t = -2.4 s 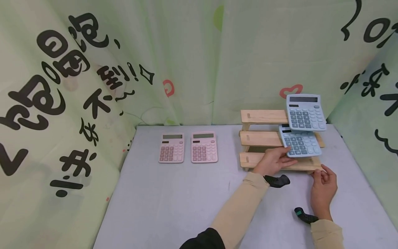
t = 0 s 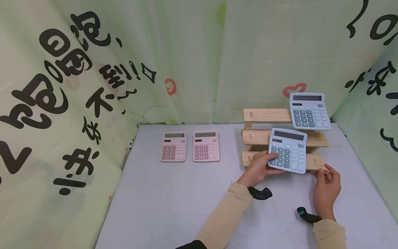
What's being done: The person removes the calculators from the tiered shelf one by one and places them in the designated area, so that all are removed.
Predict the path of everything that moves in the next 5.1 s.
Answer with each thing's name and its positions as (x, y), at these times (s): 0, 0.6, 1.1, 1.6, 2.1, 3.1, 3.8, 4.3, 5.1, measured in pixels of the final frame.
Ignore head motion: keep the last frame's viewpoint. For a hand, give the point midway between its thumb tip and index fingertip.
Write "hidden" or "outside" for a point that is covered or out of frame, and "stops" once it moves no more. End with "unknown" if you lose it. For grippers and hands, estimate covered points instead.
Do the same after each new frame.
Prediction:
light blue calculator: (287, 150) (278, 151) (267, 151) (248, 154) (233, 159) (206, 175) (187, 184) (177, 184) (171, 182)
left hand: (283, 152) (272, 153) (261, 153) (243, 156) (228, 160) (203, 175) (185, 184) (175, 184) (169, 184)

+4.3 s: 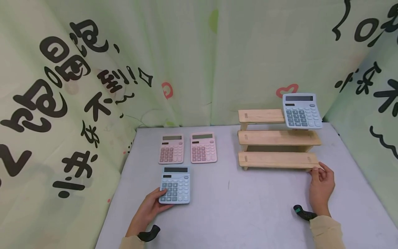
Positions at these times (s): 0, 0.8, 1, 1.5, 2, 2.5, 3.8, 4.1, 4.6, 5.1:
light blue calculator: (175, 185) (169, 183) (167, 184) stops
left hand: (173, 186) (167, 185) (165, 186) (161, 189) (159, 189) (159, 190) (169, 173) (178, 164) (197, 147) (229, 128)

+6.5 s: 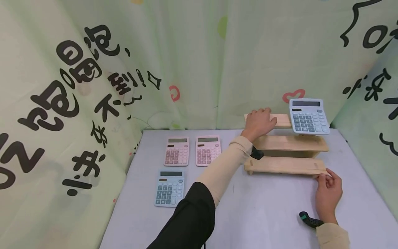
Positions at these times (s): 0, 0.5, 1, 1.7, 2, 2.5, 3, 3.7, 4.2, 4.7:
light blue calculator: (309, 116) (309, 116) (309, 116) (309, 117) (309, 117) (307, 116) (301, 114) (296, 115) (292, 117) (289, 122)
left hand: (277, 114) (286, 111) (294, 112) (296, 113) (296, 113) (295, 110) (290, 107) (286, 105) (283, 106) (280, 110)

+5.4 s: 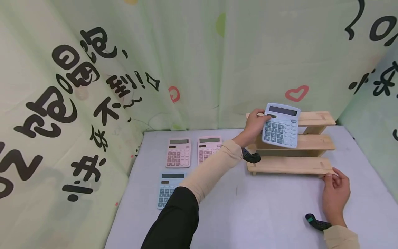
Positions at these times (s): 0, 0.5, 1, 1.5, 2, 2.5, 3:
light blue calculator: (281, 125) (267, 133) (252, 146) (237, 162) (223, 177) (215, 188) (211, 190)
left hand: (273, 114) (259, 123) (244, 135) (229, 150) (215, 165) (208, 175) (205, 179)

